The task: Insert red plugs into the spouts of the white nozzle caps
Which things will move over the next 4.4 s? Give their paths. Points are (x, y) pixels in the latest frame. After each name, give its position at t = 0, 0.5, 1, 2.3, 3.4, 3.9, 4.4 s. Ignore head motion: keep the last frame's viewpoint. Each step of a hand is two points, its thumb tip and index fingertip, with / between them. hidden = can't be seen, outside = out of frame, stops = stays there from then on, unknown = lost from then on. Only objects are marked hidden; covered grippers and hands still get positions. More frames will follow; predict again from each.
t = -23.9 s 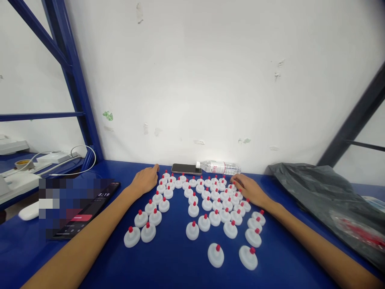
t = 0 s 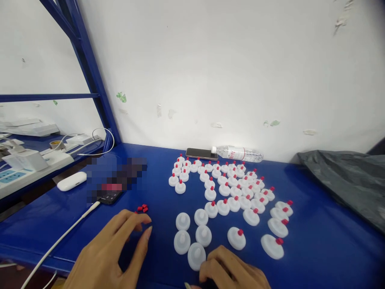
white nozzle cap: (183, 222) (183, 222) (184, 212) (201, 188) hidden hidden hidden
white nozzle cap: (203, 235) (203, 235) (203, 235) (203, 235) (210, 208) (172, 226) (174, 215)
white nozzle cap: (182, 242) (175, 234) hidden hidden hidden hidden hidden
white nozzle cap: hidden (191, 230) (193, 228) (194, 204) (190, 205) stops
white nozzle cap with red plug: (236, 238) (236, 238) (236, 237) (234, 195) hidden hidden hidden
left hand: (148, 231)/(147, 219) (177, 241)/(172, 202) (206, 235)/(198, 196) (194, 179)/(190, 176) (131, 197)/(124, 224) (129, 206)/(137, 202) (129, 194)/(133, 191)

